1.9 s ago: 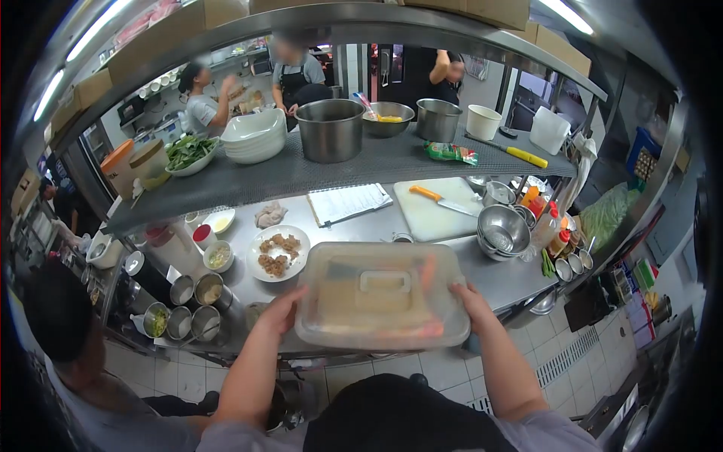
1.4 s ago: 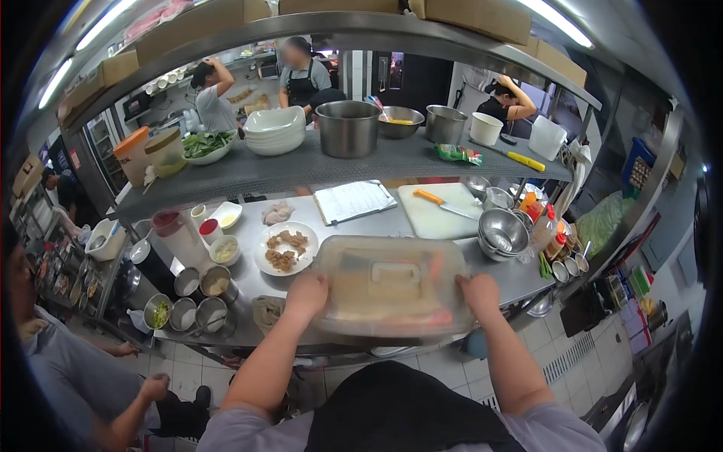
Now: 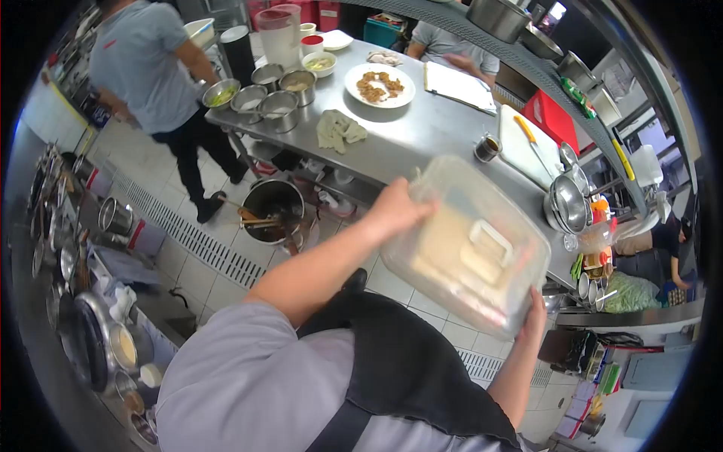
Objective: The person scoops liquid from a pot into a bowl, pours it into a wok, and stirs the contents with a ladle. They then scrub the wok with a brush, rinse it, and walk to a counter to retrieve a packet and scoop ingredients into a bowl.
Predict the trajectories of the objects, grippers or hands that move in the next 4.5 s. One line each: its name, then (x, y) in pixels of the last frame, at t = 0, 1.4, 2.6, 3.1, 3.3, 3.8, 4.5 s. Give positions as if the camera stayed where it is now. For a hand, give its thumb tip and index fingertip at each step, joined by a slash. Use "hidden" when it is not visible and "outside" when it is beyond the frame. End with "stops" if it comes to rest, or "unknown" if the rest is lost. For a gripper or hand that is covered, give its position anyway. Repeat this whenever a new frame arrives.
translucent lidded plastic box: (468, 246) (383, 237) (371, 223) (371, 205) (371, 203) stops
left hand: (431, 205)/(412, 192) (373, 176)/(369, 168) (359, 173)/(359, 167) (338, 132)/(343, 133) (338, 126)/(343, 128) (338, 129)/(343, 134) (346, 163)/(342, 162)
right hand: (532, 286)/(527, 283) (411, 273)/(402, 280) (386, 251)/(373, 257) (386, 239)/(377, 243) (384, 233)/(377, 236) (385, 212)/(377, 217) (387, 223)/(393, 220)

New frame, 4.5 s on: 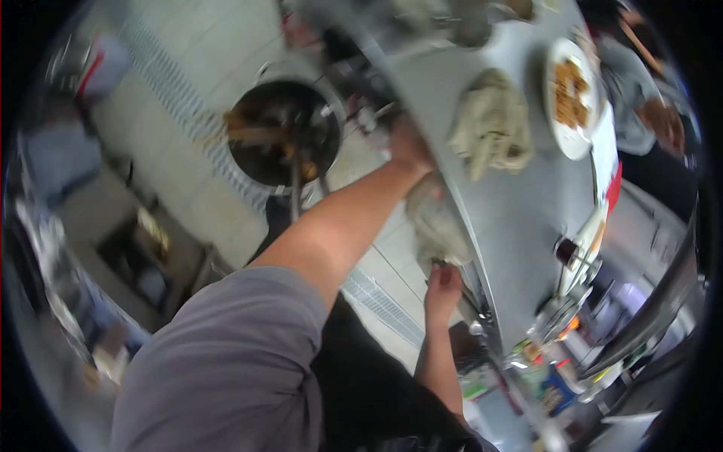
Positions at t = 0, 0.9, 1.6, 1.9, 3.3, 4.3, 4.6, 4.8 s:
translucent lidded plastic box: (438, 224) (415, 182) (427, 168) (450, 177) hidden hidden hidden hidden
green and red sauce packet: hidden hidden hidden hidden (635, 372) (241, 318) (150, 270) (148, 244)
left hand: (447, 145)/(440, 130) (415, 206)/(405, 183) (435, 193)/(422, 166) (422, 251)/(418, 222) (416, 322)/(437, 302) (208, 331)/(220, 316) (120, 291)/(131, 263) (128, 258)/(134, 227)
right hand: (436, 267)/(444, 262) (416, 253)/(443, 233) (435, 236)/(468, 220) (449, 231)/(479, 223) (629, 360)/(636, 361) (256, 340)/(266, 307) (145, 273)/(158, 276) (119, 222)/(149, 223)

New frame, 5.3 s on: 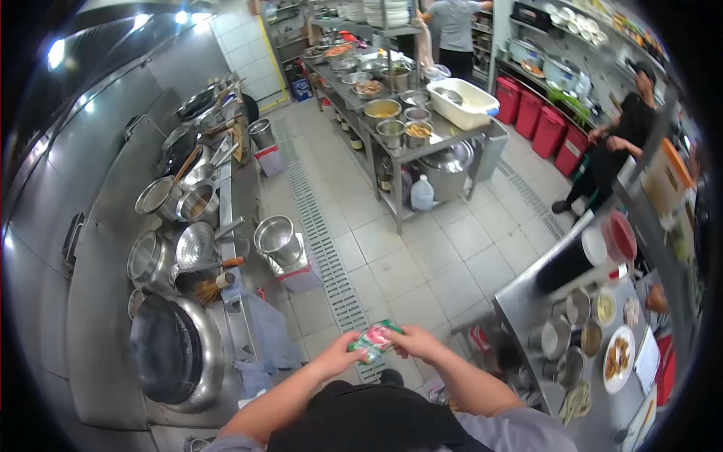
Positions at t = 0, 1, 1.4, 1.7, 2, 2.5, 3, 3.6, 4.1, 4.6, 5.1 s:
green and red sauce packet: (375, 341) (342, 125) (295, 104) (287, 95) (288, 80) (282, 72) (279, 64) (292, 62) (301, 58) stops
left hand: (367, 353)/(367, 341) (306, 118)/(311, 119) (291, 106)/(290, 102) (284, 98)/(283, 96) (286, 80)/(285, 79) (280, 67)/(278, 71) (276, 62)/(275, 65) (295, 57)/(297, 57) (305, 55)/(308, 55) stops
right hand: (386, 329)/(392, 344) (342, 122)/(346, 130) (295, 104)/(304, 105) (286, 91)/(293, 91) (289, 77)/(295, 77) (282, 72)/(282, 76) (291, 60)/(293, 64) (323, 57)/(324, 60) (322, 55)/(324, 57) (321, 58)/(324, 66) (331, 60)/(334, 64)

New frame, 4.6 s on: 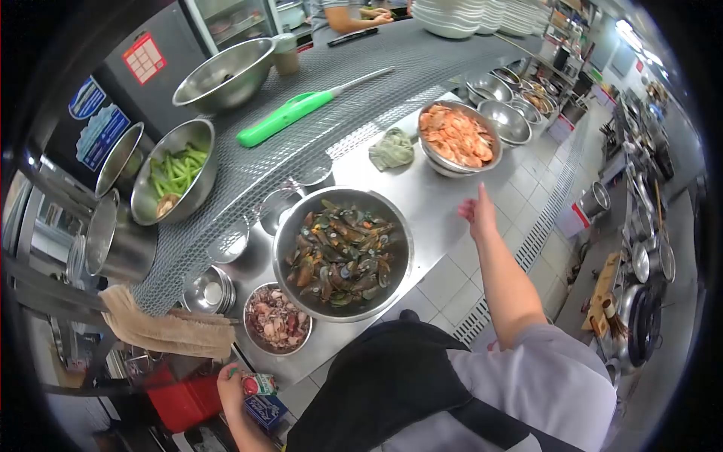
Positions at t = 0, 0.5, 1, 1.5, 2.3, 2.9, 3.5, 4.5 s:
green and red sauce packet: (258, 385) (277, 385) (260, 374) (236, 365) hidden hidden hidden hidden
steel colander bowl of shrimp: (459, 138) (459, 137) (438, 175) (434, 181) stops
left hand: (239, 371)/(238, 365) (246, 372)/(244, 365) (241, 357)/(238, 349) (265, 376)/(266, 364) (401, 416)/(405, 412) (429, 437)/(431, 425) (433, 428)/(437, 416) (405, 357)/(405, 350)
right hand: (477, 183)/(471, 191) (468, 164)/(469, 163) (451, 208)/(447, 205) (457, 295)/(467, 289) outside outside outside outside

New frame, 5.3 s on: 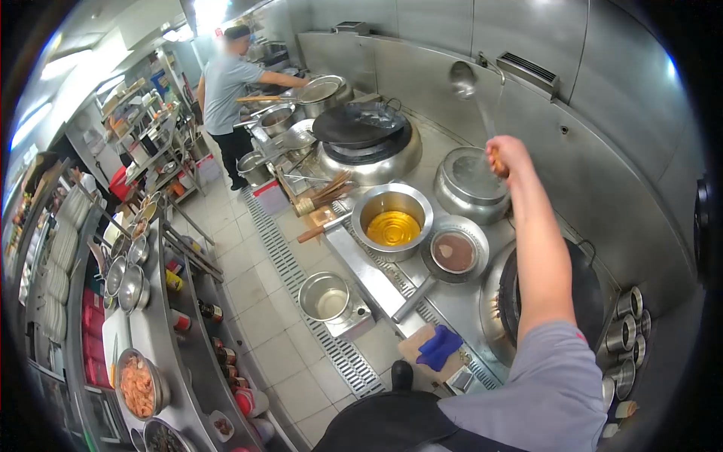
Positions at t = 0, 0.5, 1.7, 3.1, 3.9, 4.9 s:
long steel ladle with wooden handle: (482, 114) (608, 194) hidden hidden hidden hidden
small empty steel bowl: outside outside outside outside outside (106, 284)
left hand: (298, 442)/(295, 440) (294, 445)/(292, 443) outside outside unknown
right hand: (492, 141)/(492, 145) (594, 242)/(593, 243) (516, 426)/(527, 421) (339, 367)/(340, 359) (310, 358)/(311, 354) (190, 236)/(190, 234)

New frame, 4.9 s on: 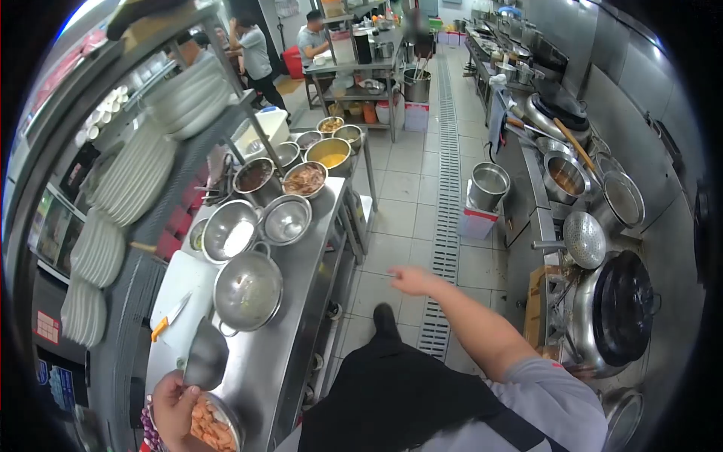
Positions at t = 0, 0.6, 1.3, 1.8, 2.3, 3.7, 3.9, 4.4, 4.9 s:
small empty steel bowl: (206, 355) (410, 141) (389, 83) (350, 73) (319, 70) (215, 107) (202, 116) (167, 144) (167, 150)
left hand: (193, 388)/(192, 389) (410, 173)/(407, 172) (396, 102)/(394, 104) (358, 86)/(356, 88) (328, 80)/(326, 83) (219, 116)/(215, 125) (207, 125)/(207, 132) (169, 150)/(167, 155) (169, 149)/(168, 155)
right hand: (392, 284)/(390, 271) (491, 261)/(491, 265) (446, 103)/(445, 106) (444, 112)/(446, 115) (364, 85)/(363, 90) (219, 109)/(219, 114) (204, 117)/(205, 123) (182, 122)/(183, 125) (162, 125)/(163, 125)

